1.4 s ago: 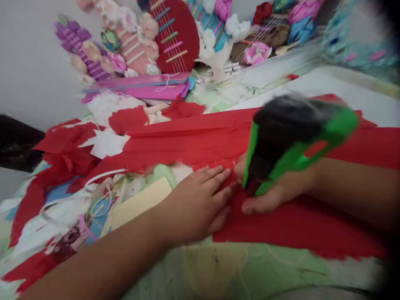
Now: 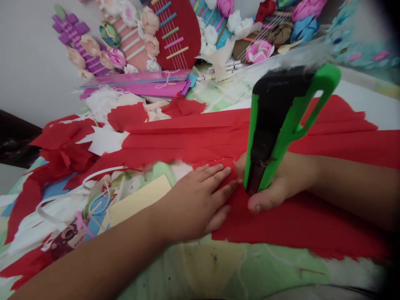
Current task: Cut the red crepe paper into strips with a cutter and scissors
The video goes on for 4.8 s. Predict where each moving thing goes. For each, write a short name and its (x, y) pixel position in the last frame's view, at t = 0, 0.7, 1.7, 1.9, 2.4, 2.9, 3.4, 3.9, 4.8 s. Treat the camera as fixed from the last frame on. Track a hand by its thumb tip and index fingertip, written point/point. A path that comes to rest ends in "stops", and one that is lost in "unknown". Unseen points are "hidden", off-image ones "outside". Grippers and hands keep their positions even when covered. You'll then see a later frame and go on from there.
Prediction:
green and black utility cutter: (281, 123) (274, 133) (264, 114) (263, 108) (290, 76) hidden outside hidden (345, 132)
left hand: (230, 207)/(236, 185) (230, 210)/(236, 188) (230, 208)/(232, 187) (232, 209)/(232, 186) (232, 210)/(235, 183) (230, 208)/(235, 180) (226, 209)/(214, 205) (255, 245)/(238, 231) unknown
right hand: (251, 214)/(263, 191) (245, 209)/(260, 188) (246, 198)/(254, 186) (246, 190)/(254, 182) (239, 153)/(244, 154) (292, 137)/(276, 121) (354, 133)/(332, 113) outside/(366, 134) (265, 157)/(238, 153)

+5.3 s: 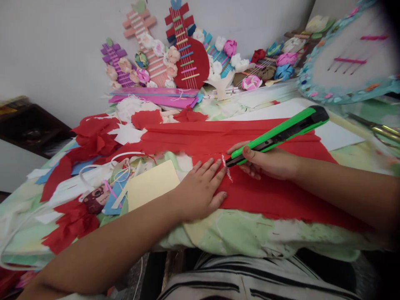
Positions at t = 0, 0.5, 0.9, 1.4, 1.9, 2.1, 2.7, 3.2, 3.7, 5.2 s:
green and black utility cutter: (281, 134) (290, 147) (287, 150) (305, 162) (304, 164) (303, 165) (346, 143) (309, 139) stops
gold-handled scissors: (378, 130) (378, 130) (378, 130) (378, 130) (378, 130) (378, 130) (378, 130) (388, 131) (398, 132) (275, 157)
right hand: (240, 147)/(227, 156) (239, 164)/(235, 169) (238, 172)/(237, 171) (238, 180)/(238, 167) (238, 184)/(244, 177) (238, 184)/(243, 176) (264, 151)/(265, 140) (313, 126)/(303, 125) outside (252, 135)/(240, 135)

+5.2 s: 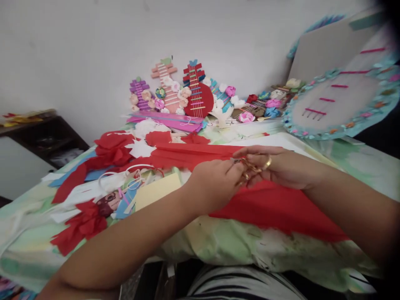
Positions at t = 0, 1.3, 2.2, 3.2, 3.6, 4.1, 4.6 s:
gold-handled scissors: (251, 169) (233, 170) (231, 169) (227, 174) (227, 178) stops
left hand: (246, 175)/(241, 169) (227, 213)/(223, 214) (224, 214)/(224, 212) (218, 196)/(218, 193) (221, 200)/(216, 182) stops
right hand: (243, 157)/(235, 157) (239, 126)/(226, 147) (234, 130)/(222, 148) (218, 143)/(219, 159) (218, 145)/(220, 162) (217, 147)/(220, 162) (217, 149)/(219, 164)

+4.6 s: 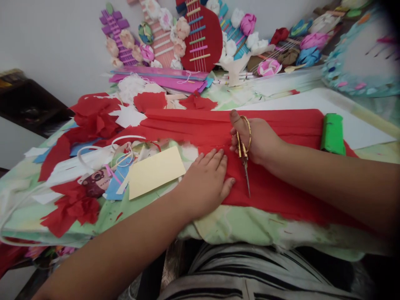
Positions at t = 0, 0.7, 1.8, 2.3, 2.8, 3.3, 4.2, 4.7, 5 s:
gold-handled scissors: (244, 155) (246, 155) (249, 150) (247, 156) (242, 159) (243, 161) (268, 106) (240, 107) (247, 105)
large red crepe paper sheet: (259, 173) (259, 173) (259, 173) (259, 173) (259, 173) (259, 173) (259, 173) (268, 154) (273, 154)
right hand: (231, 110)/(232, 133) (235, 107)/(237, 131) (248, 96)/(243, 119) (237, 104)/(235, 127) (227, 110)/(229, 134) (225, 117)/(233, 138) (296, 6)/(264, 67) (275, 59)/(245, 82) (278, 47)/(250, 78)

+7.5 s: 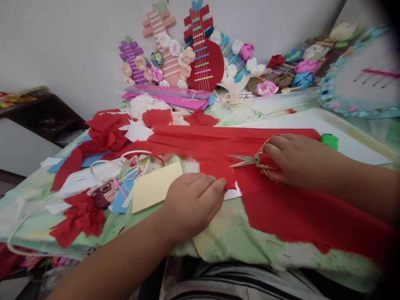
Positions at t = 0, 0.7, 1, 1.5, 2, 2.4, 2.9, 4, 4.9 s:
gold-handled scissors: (258, 160) (253, 162) (247, 164) (252, 159) (256, 161) (260, 163) (256, 161) hidden hidden
large red crepe paper sheet: (266, 179) (261, 176) (259, 178) (255, 169) (263, 173) (263, 178) (260, 177) (257, 173) (252, 173)
left hand: (223, 190)/(224, 185) (218, 178)/(222, 174) (230, 190)/(233, 183) (231, 193)/(236, 183) (216, 130)/(213, 137) (211, 122)/(210, 127) (208, 131)/(207, 135) (213, 113)/(212, 121) (225, 115)/(221, 124)
right hand: (265, 169)/(268, 159) (260, 170)/(265, 163) (255, 168)/(262, 166) (261, 165)/(266, 162) unknown

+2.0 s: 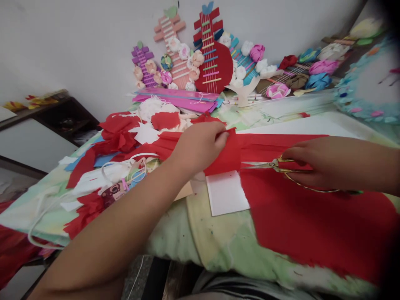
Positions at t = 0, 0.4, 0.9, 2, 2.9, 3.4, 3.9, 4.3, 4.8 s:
gold-handled scissors: (265, 168) (269, 171) (265, 167) hidden hidden hidden (255, 162) stops
large red crepe paper sheet: (272, 182) (272, 186) (268, 184) (265, 181) (258, 181) stops
left hand: (223, 135)/(220, 142) (219, 126)/(217, 131) (215, 135)/(213, 138) (221, 118)/(220, 125) (234, 121)/(229, 129) (219, 120)/(218, 126) (215, 127)/(214, 132) (225, 123)/(224, 126) (220, 132)/(219, 134)

